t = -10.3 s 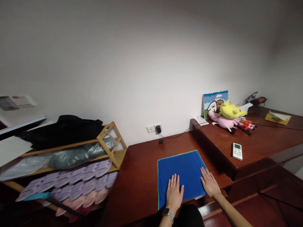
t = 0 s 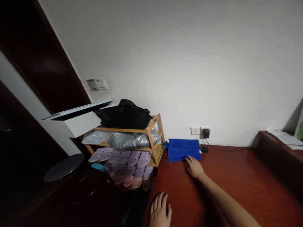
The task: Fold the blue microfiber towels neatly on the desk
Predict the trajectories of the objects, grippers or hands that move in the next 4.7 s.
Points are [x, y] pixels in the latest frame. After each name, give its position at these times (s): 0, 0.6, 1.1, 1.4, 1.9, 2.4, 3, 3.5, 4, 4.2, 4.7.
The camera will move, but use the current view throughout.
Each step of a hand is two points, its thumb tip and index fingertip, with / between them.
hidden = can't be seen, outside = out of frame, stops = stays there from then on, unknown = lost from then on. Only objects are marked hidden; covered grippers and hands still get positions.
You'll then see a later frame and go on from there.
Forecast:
long blue microfiber towel: [184, 153] [189, 183] [206, 208] [207, 210] [205, 210] outside outside outside [230, 200] [227, 215] outside
left hand: [165, 205]/[167, 194] [165, 203]/[167, 194] outside/[224, 225] outside [247, 213]/[248, 209] [198, 208]/[202, 210] [132, 214]/[134, 215] [156, 162]/[156, 168] [154, 195]/[155, 195] [157, 220]/[158, 220] outside
right hand: [190, 167]/[185, 159] [194, 215]/[189, 202] outside outside outside outside unknown

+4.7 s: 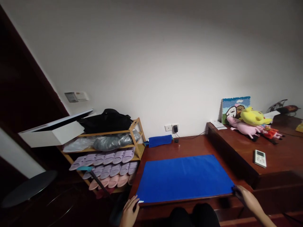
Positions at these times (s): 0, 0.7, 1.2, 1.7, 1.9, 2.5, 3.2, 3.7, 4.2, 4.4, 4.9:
left hand: [138, 203]/[140, 199] [142, 185]/[145, 180] [154, 166]/[154, 160] [155, 165]/[153, 160] [154, 166]/[153, 160] [154, 166]/[153, 160] [154, 166]/[153, 160] [153, 166]/[152, 160] [151, 169]/[150, 163] stops
right hand: [235, 191]/[233, 191] [203, 176]/[201, 176] [164, 167]/[164, 161] [206, 159]/[207, 154] [210, 159]/[211, 154] [182, 160]/[183, 155] [205, 162]/[207, 156] [210, 161]/[212, 156] [167, 165]/[168, 159] [170, 166]/[171, 160] [210, 162]/[212, 157]

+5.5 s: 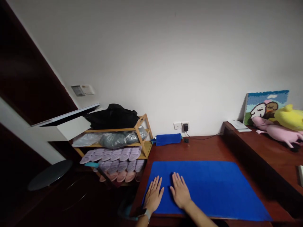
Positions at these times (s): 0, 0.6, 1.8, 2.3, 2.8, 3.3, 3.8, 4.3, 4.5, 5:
long blue microfiber towel: [201, 188] [196, 186] [200, 187] [199, 184] [198, 185] [194, 184] [199, 186] [198, 186] stops
left hand: [162, 188]/[162, 177] [162, 186]/[162, 176] [159, 180]/[158, 173] [160, 169]/[158, 162] stops
right hand: [171, 186]/[173, 175] [203, 187]/[205, 177] [204, 184]/[206, 174] [166, 171]/[168, 163] [207, 167]/[209, 160] [226, 166]/[230, 161] [182, 169]/[184, 161] [212, 168]/[214, 161] [227, 168]/[230, 162] [228, 167]/[229, 162]

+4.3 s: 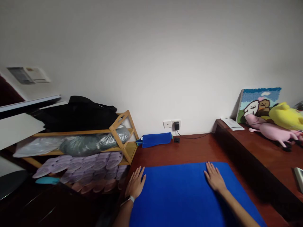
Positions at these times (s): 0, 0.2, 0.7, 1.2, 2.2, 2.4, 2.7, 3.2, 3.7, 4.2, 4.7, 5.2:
right hand: [205, 172]/[206, 163] [220, 170]/[222, 163] [221, 169]/[222, 163] [158, 183]/[160, 171] [222, 169]/[225, 162] [217, 169]/[220, 162] [171, 180]/[172, 169] [197, 172]/[199, 163] [227, 173]/[231, 166] [165, 201]/[165, 184] [184, 195]/[185, 181] [224, 189]/[226, 178]

